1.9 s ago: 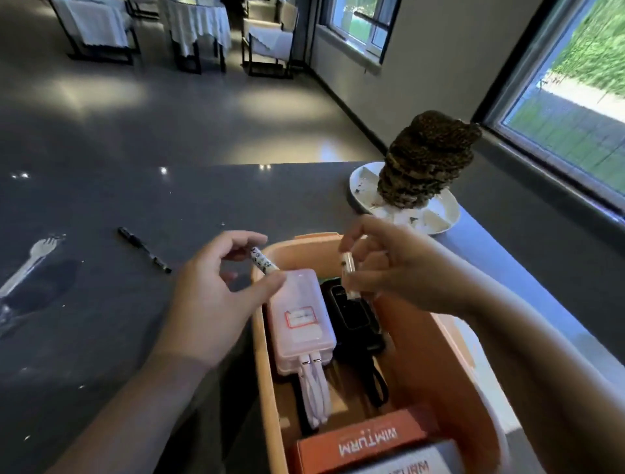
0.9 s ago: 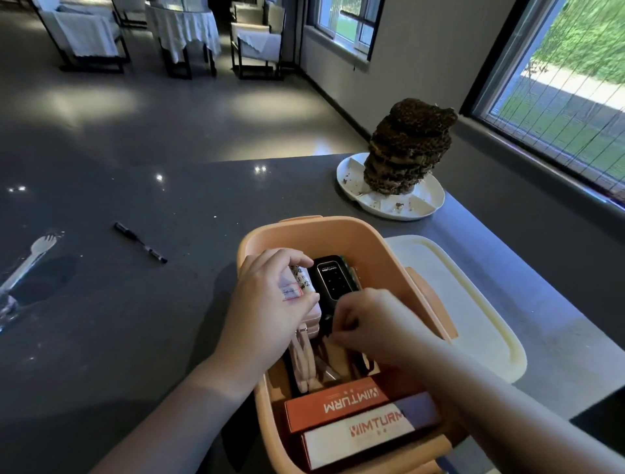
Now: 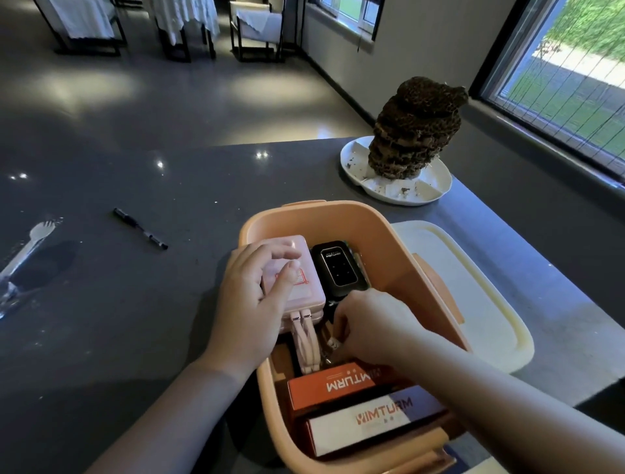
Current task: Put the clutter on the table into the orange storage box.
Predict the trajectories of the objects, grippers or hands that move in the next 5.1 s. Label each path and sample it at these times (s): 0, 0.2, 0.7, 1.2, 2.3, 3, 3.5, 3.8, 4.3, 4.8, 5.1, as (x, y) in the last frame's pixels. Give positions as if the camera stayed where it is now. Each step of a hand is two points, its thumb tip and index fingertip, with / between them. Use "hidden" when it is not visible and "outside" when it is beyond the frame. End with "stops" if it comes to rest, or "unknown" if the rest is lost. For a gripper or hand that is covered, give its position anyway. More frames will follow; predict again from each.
small patterned battery: (331, 337) (336, 352) (330, 357) (330, 357) (330, 357) (330, 357) (330, 357) (330, 357) hidden hidden hidden
black pen: (140, 229) (140, 229) (140, 229) (140, 229) (125, 207) (366, 255) hidden hidden hidden hidden hidden
white plastic fork: (26, 250) (26, 250) (26, 250) (26, 250) (76, 234) (297, 206) (346, 252) (380, 243) hidden hidden hidden
water bottle with blue label: (6, 295) (6, 295) (6, 295) (6, 295) (6, 295) (6, 295) (6, 295) (6, 295) (6, 295) (6, 295) outside
left hand: (294, 262)/(303, 254) (294, 263)/(303, 261) (294, 264)/(304, 264) (126, 284)/(123, 270) (76, 246)/(82, 239) (289, 224)/(296, 211) (341, 253)/(345, 239) (328, 242)/(332, 227) (296, 236)/(304, 221) outside outside
right hand: (331, 348)/(335, 332) (336, 351)/(339, 335) (332, 333)/(331, 327) (223, 274)/(207, 252) (140, 222)/(152, 226) (383, 276)/(379, 280) (349, 244)/(346, 234) (384, 230)/(384, 225) (357, 231)/(353, 222) outside outside

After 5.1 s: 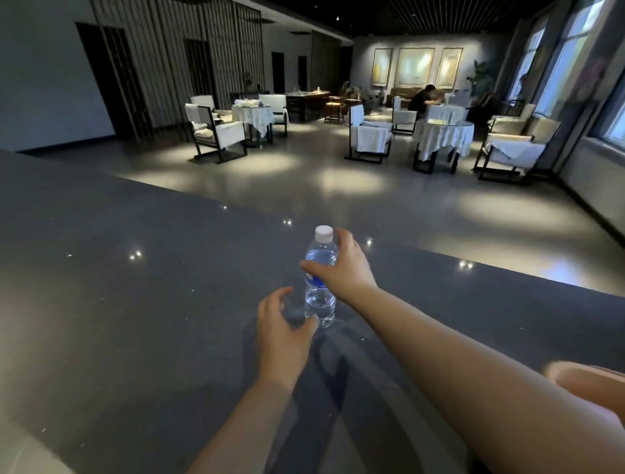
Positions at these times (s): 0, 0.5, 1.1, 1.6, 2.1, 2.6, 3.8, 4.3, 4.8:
water bottle with blue label: (320, 279) (350, 283) outside outside outside outside outside stops
orange storage box: (591, 391) (591, 391) (591, 391) (591, 391) (591, 391) (591, 391) outside outside (559, 425)
left hand: (316, 317)/(295, 289) (372, 318)/(366, 277) outside outside outside outside (613, 391)/outside (527, 359)/(557, 338) (448, 372)/(453, 330)
right hand: (301, 264)/(332, 233) (361, 271)/(388, 258) outside outside outside outside outside outside outside

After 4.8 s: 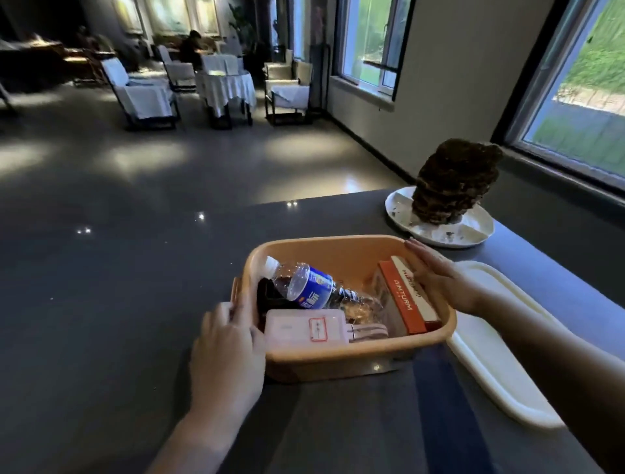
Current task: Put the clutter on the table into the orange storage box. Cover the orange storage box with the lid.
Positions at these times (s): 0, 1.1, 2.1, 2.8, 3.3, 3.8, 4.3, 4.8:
orange storage box: (342, 308) (348, 362) stops
white lid with orange handle: (498, 342) (506, 329) (336, 270) (334, 283) (330, 285) (338, 285) (348, 283) (349, 285)
left hand: (252, 321)/(246, 279) (380, 287)/(350, 253) (294, 247)/(293, 222) (373, 278)/(342, 241) (372, 278)/(341, 240) (356, 260)/(334, 241) (254, 304)/(243, 299) (252, 304)/(241, 284)
right hand: (412, 273)/(404, 240) (494, 314)/(501, 315) (330, 267)/(323, 256) (399, 269)/(421, 262) (399, 269)/(412, 257) (371, 274)/(376, 245) (280, 301)/(268, 272) (282, 301)/(269, 271)

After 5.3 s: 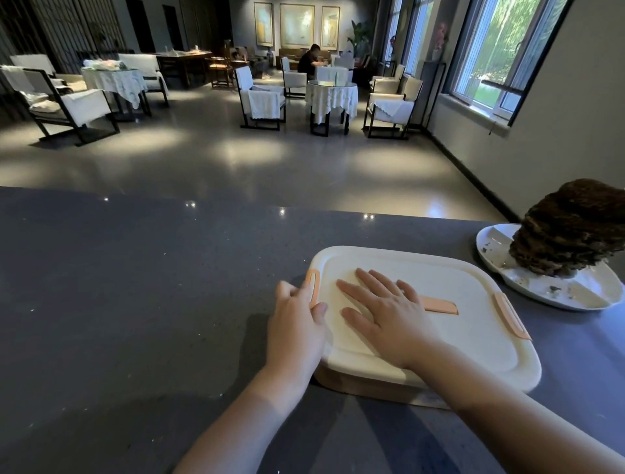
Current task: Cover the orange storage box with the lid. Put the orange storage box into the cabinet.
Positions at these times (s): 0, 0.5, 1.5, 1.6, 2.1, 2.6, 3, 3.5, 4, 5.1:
orange storage box: (402, 391) (386, 389) (375, 417) (335, 451) outside hidden hidden hidden hidden hidden
white lid with orange handle: (418, 313) (403, 308) (346, 327) (298, 354) hidden hidden hidden hidden hidden hidden
left hand: (321, 296)/(312, 273) (336, 304)/(313, 271) (265, 343)/(223, 319) (205, 384)/(150, 361) unknown
right hand: (348, 306)/(339, 277) (451, 314)/(456, 292) (423, 287)/(428, 250) (376, 300)/(377, 261) outside unknown

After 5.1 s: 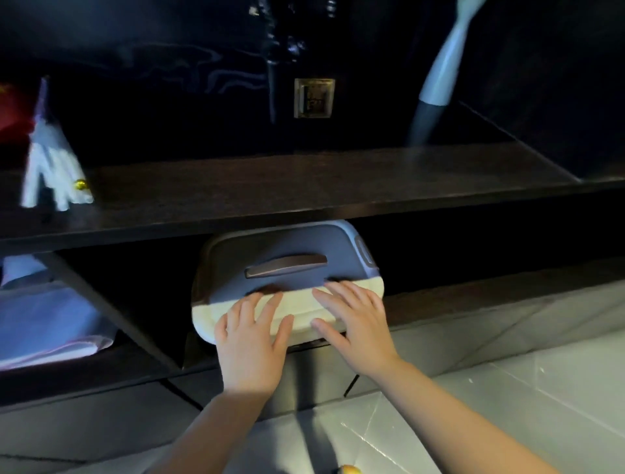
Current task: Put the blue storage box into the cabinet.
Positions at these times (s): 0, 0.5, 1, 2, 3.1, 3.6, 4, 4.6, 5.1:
orange storage box: (298, 344) (337, 302) stops
white lid with orange handle: (287, 276) (346, 283) stops
left hand: (285, 318)/(276, 304) (548, 390)/(561, 376) outside outside outside outside outside outside outside
right hand: (313, 317)/(314, 296) (617, 461)/outside outside outside outside outside outside outside outside

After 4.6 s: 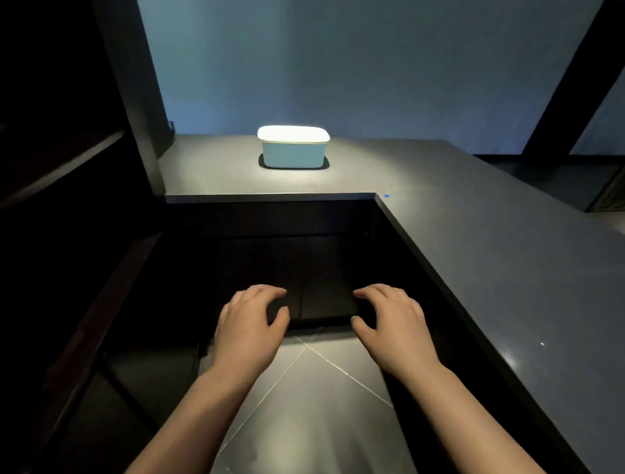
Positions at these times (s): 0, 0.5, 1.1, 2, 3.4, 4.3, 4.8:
blue storage box with white lid: (294, 146) (294, 146) (294, 146) (294, 147) (205, 222) outside hidden
left hand: (283, 304)/(286, 286) (290, 199)/(289, 192) (270, 149)/(270, 144) (269, 132)/(261, 129) (191, 234)/(175, 231) unknown
right hand: (354, 314)/(353, 287) (340, 207)/(339, 195) (315, 156)/(316, 149) (318, 134)/(323, 131) (206, 186)/(192, 172) outside unknown

